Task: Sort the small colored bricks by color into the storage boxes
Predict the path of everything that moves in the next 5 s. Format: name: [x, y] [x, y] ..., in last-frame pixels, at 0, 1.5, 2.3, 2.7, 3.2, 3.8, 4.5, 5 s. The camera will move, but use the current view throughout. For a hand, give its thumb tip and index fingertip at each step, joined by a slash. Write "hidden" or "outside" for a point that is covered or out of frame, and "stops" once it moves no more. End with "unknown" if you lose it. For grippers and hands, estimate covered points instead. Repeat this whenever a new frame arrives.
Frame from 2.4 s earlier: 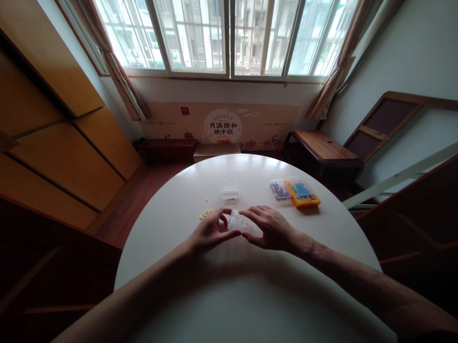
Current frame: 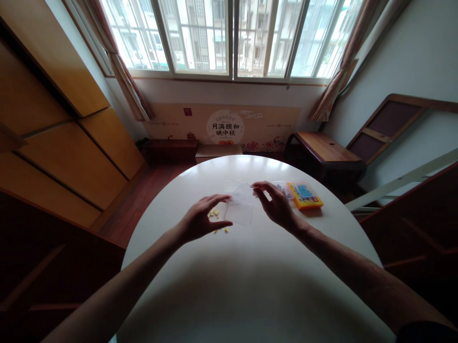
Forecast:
clear hinged plastic box: [240, 207] [244, 190] stops
clear hinged plastic box: [283, 191] [283, 191] [253, 213] [233, 214] [227, 209] stops
bunch of small dark brown bricks: hidden hidden [252, 214] [234, 218] stops
left hand: [230, 223]/[230, 199] [230, 215]/[227, 196] [238, 220]/[239, 214] [233, 214]/[235, 203] [229, 215]/[228, 200] [229, 216]/[228, 201] [230, 217]/[229, 199] [228, 218]/[228, 197]
right hand: [256, 191]/[253, 189] [260, 178]/[259, 171] [258, 230]/[244, 196] [240, 237]/[230, 196] [230, 217]/[224, 195] stops

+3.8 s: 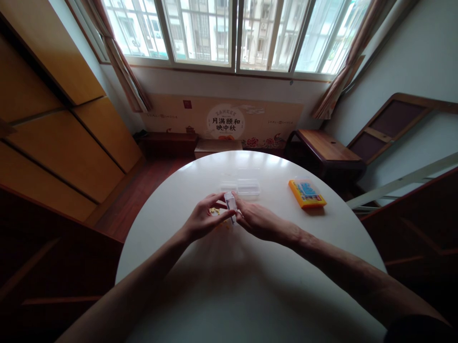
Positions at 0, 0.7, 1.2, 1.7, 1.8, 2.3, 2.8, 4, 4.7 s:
clear hinged plastic box: [231, 206] [234, 206] [234, 208] [237, 206] [237, 206] [242, 208] [261, 201] [271, 186] [271, 186]
bunch of small dark brown bricks: [233, 213] [236, 214] [236, 216] [237, 216] [238, 216] [239, 221] [241, 217] stops
left hand: [234, 213]/[233, 198] [236, 215]/[234, 196] [234, 215]/[233, 194] [227, 223]/[236, 194] [227, 225]/[238, 197] [228, 226]/[247, 201] [242, 219]/[247, 191] [240, 222]/[246, 210] [241, 222]/[245, 208]
right hand: [236, 215]/[229, 191] [236, 218]/[230, 192] [238, 217]/[232, 192] [253, 215]/[240, 200] [255, 213]/[242, 202] [259, 204]/[249, 201] [272, 185]/[269, 185] [274, 170]/[271, 165] [302, 187]/[308, 177]

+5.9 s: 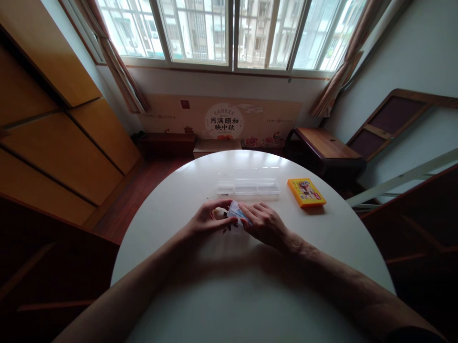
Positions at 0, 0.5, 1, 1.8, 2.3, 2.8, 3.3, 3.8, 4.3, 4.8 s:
small clear plastic box: [226, 188] [226, 188] [226, 188] [226, 188] [226, 188] [226, 188] [222, 189] [213, 188] stops
clear hinged plastic box: [245, 187] [245, 187] [245, 187] [245, 187] [245, 187] [245, 187] [243, 182] [234, 182] stops
clear hinged plastic box: [268, 188] [268, 188] [268, 188] [268, 188] [268, 188] [268, 188] [265, 187] [257, 185] stops
clear hinged plastic box: [239, 213] [239, 206] [236, 204] [239, 208] [242, 201] [291, 186] [285, 183] [279, 184] [278, 185] [276, 187]
bunch of small blue bricks: [240, 214] [237, 213] [228, 212] [236, 218] [236, 223] stops
left hand: [237, 221]/[238, 208] [230, 219]/[229, 194] [227, 220]/[232, 195] [231, 225]/[240, 202] [231, 217]/[232, 193] [246, 213]/[249, 196] [262, 206]/[262, 191] [252, 205]/[252, 189] [250, 205]/[251, 189] [245, 203]/[244, 189]
right hand: [242, 219]/[236, 207] [255, 205]/[244, 199] [253, 209]/[246, 204] [256, 203]/[250, 200] [257, 196]/[253, 196] [300, 175]/[299, 175] [298, 173]/[297, 176] [290, 173]/[289, 174] [283, 174]/[282, 172] [293, 180]/[298, 169]

